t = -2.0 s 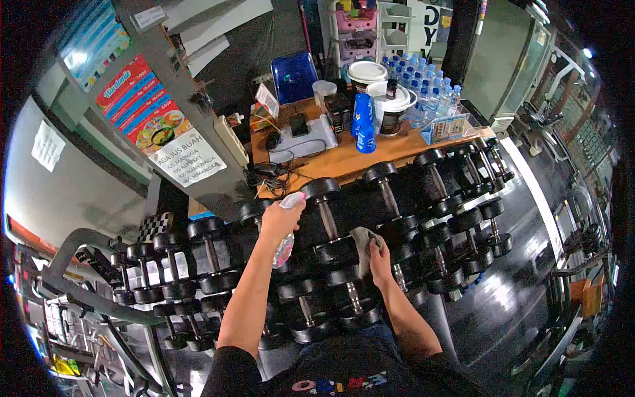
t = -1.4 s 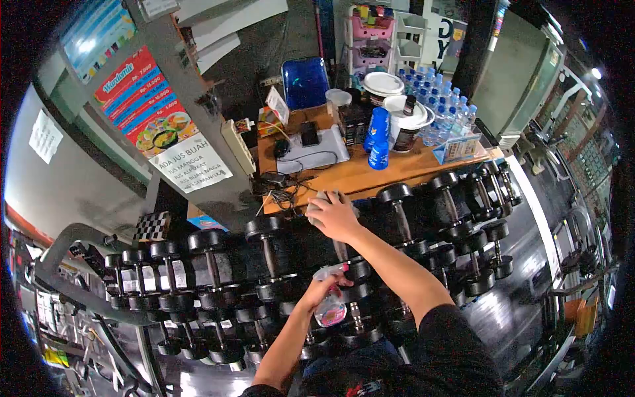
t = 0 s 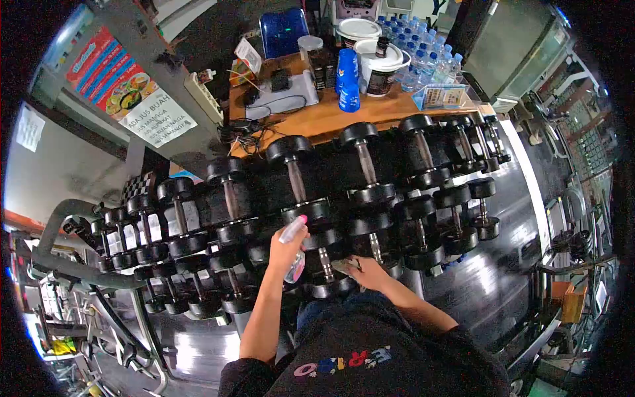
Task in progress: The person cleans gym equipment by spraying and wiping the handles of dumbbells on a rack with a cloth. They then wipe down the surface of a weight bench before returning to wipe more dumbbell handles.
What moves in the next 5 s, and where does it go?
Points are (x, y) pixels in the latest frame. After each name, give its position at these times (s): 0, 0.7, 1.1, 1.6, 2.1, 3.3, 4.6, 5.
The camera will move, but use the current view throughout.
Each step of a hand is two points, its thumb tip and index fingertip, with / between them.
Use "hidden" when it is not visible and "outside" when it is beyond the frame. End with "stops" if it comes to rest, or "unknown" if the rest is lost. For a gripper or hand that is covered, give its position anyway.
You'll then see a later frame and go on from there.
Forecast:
clear spray bottle with pink nozzle: (295, 258) (350, 247) (335, 274) (350, 251) (352, 228) (331, 317) (317, 352) (339, 334)
grey cleaning cloth: (345, 266) (410, 204) (371, 188) (380, 163) (399, 132) (379, 157) (408, 335) (405, 324)
left hand: (305, 227)/(307, 226) (361, 214)/(359, 212) (343, 249)/(340, 245) (341, 214)/(346, 212) (337, 188)/(340, 188) (333, 298)/(334, 299) (334, 340)/(330, 336) (350, 317)/(344, 316)
right hand: (348, 266)/(348, 263) (406, 214)/(407, 202) (349, 199)/(350, 196) (388, 150)/(381, 148) (396, 136)/(394, 126) (374, 155)/(374, 155) (412, 334)/(408, 332) (408, 326)/(405, 323)

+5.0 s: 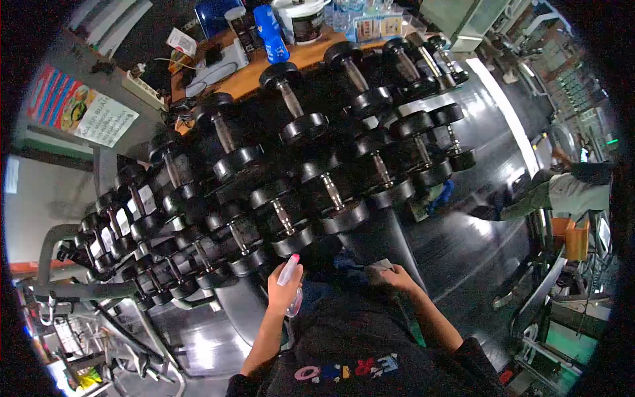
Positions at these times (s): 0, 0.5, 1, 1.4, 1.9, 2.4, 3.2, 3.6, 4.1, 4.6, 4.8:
clear spray bottle with pink nozzle: (293, 288) (313, 219) (321, 214) (318, 257) (311, 262) (304, 265) (306, 248) (330, 235) (319, 247) (302, 255) (300, 261)
grey cleaning cloth: (379, 271) (377, 258) (373, 236) (326, 161) (315, 163) (324, 175) (339, 196) (382, 223) (358, 197) (345, 208) (334, 213)
left hand: (300, 267)/(296, 267) (316, 200)/(312, 203) (319, 199)/(319, 203) (321, 245)/(321, 247) (315, 253)/(315, 255) (309, 257)/(310, 259) (315, 245)/(311, 246) (339, 232)/(331, 235) (327, 245)/(322, 246) (313, 253)/(310, 249) (310, 257)/(308, 257)
right hand: (381, 272)/(380, 270) (380, 257)/(377, 255) (378, 232)/(376, 231) (318, 171)/(313, 159) (305, 183)/(300, 176) (291, 140)/(295, 134) (341, 191)/(338, 189) (386, 221)/(385, 216) (356, 199)/(357, 191) (319, 215)/(319, 210) (322, 230)/(315, 223)

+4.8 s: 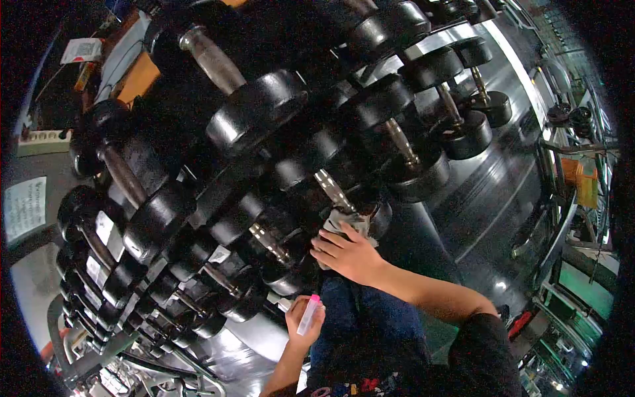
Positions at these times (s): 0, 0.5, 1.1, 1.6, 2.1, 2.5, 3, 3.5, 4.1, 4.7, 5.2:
clear spray bottle with pink nozzle: (310, 316) (302, 325) (319, 315) (371, 286) (379, 270) (373, 285) (357, 292) (336, 304) (347, 299) (369, 275) (395, 233)
grey cleaning cloth: (343, 230) (354, 198) (349, 242) (384, 290) (427, 281) (447, 214) (384, 214) (360, 246) (400, 201) (406, 222) (432, 253)
left hand: (322, 309)/(319, 304) (313, 317)/(310, 313) (330, 311)/(325, 309) (381, 269)/(377, 271) (377, 240)/(378, 244) (368, 264)/(362, 257) (359, 280)/(356, 279) (342, 297)/(341, 297) (356, 294)/(353, 294) (378, 271)/(373, 273) (404, 231)/(394, 237)
right hand: (330, 263)/(318, 253) (362, 185)/(367, 185) (365, 257)/(368, 241) (393, 292)/(392, 286) (433, 280)/(433, 276) (439, 225)/(449, 213) (392, 223)/(380, 220) (361, 248)/(354, 244) (380, 207)/(385, 194) (411, 244)/(404, 235) (422, 272)/(426, 260)

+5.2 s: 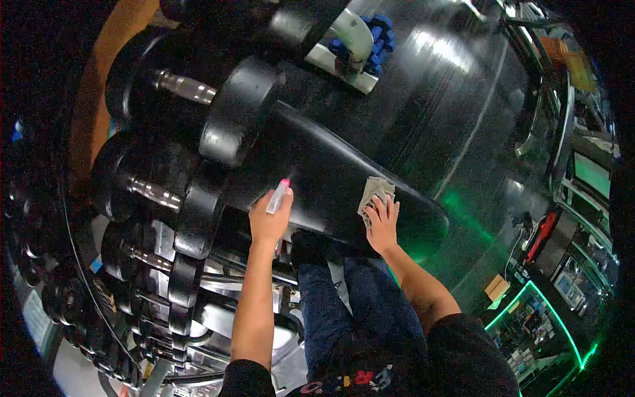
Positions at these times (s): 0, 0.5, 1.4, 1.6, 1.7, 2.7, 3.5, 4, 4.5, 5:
clear spray bottle with pink nozzle: (278, 198) (293, 242) (278, 277) (277, 276) (274, 277) (283, 277) (289, 273) (291, 282) (271, 286) (260, 253)
grey cleaning cloth: (375, 196) (353, 193) (293, 193) (251, 190) (247, 191) (383, 178) (379, 195) (305, 127) (358, 210) (362, 223)
left hand: (288, 191)/(283, 202) (303, 235)/(298, 242) (287, 270)/(282, 274) (284, 270)/(281, 273) (282, 270)/(279, 274) (293, 269)/(290, 270) (297, 265)/(293, 267) (300, 276)/(293, 279) (278, 281)/(274, 286) (262, 250)/(260, 251)
right hand: (371, 225)/(366, 209) (342, 225)/(332, 207) (288, 223)/(272, 213) (238, 216)/(229, 208) (244, 220)/(233, 212) (381, 200)/(370, 179) (385, 218)/(366, 201) (289, 139)/(284, 123) (364, 235)/(342, 219) (364, 248)/(350, 227)

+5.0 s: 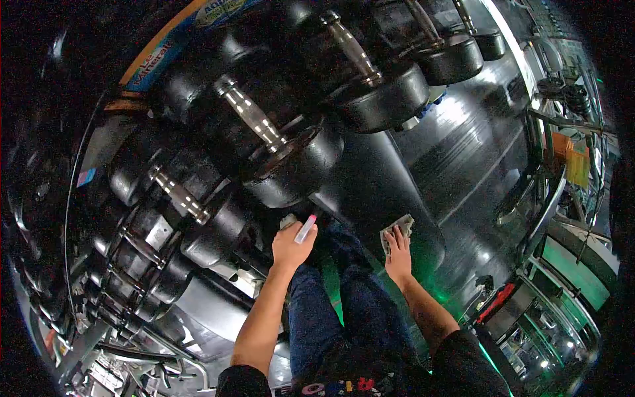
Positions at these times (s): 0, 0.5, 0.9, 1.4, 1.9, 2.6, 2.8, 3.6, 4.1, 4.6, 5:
clear spray bottle with pink nozzle: (306, 230) (291, 248) (301, 258) (368, 237) (388, 253) (345, 285) (344, 283) (350, 297) (363, 270) (347, 279) (347, 270)
grey cleaning cloth: (397, 231) (387, 235) (379, 238) (365, 282) (409, 278) (403, 239) (405, 248) (355, 204) (418, 193) (433, 207) (445, 261)
left hand: (312, 227)/(305, 229) (299, 241)/(297, 247) (309, 255)/(302, 261) (381, 236)/(366, 236) (397, 255)/(384, 251) (357, 290)/(345, 284) (355, 289)/(345, 284) (365, 300)/(356, 293) (374, 270)/(365, 267) (360, 280)/(348, 277) (361, 274)/(347, 268)
right hand: (389, 254)/(387, 232) (300, 199)/(290, 190) (383, 260)/(376, 255) (367, 278)/(364, 268) (415, 280)/(419, 273) (391, 258)/(390, 243) (387, 262)/(388, 246) (351, 225)/(344, 210) (402, 204)/(410, 184) (433, 215)/(437, 201) (438, 265)/(446, 255)

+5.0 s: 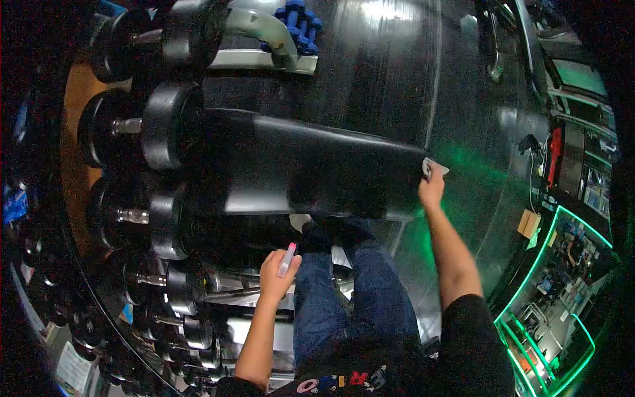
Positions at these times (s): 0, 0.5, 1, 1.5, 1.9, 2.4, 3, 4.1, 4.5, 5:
clear spray bottle with pink nozzle: (287, 261) (361, 219) (353, 222) (326, 231) (299, 251) (323, 244) (365, 241) (353, 256) (315, 283) (296, 338)
grey cleaning cloth: (434, 168) (433, 178) (404, 185) (408, 192) (336, 175) (429, 200) (384, 140) (434, 152) (386, 205) (378, 220)
left hand: (301, 258)/(290, 258) (372, 218)/(358, 226) (364, 219)/(357, 224) (338, 220)/(330, 221) (302, 236)/(296, 236) (328, 231)/(322, 232) (376, 232)/(367, 233) (367, 251)/(359, 248) (329, 276)/(325, 270) (307, 330)/(300, 325)
right hand: (428, 178)/(430, 161) (425, 195)/(428, 175) (391, 204)/(389, 182) (403, 215)/(394, 204) (325, 203)/(314, 187) (422, 220)/(417, 201) (376, 154)/(371, 134) (426, 166)/(431, 143) (371, 216)/(382, 200) (393, 208)/(385, 199)

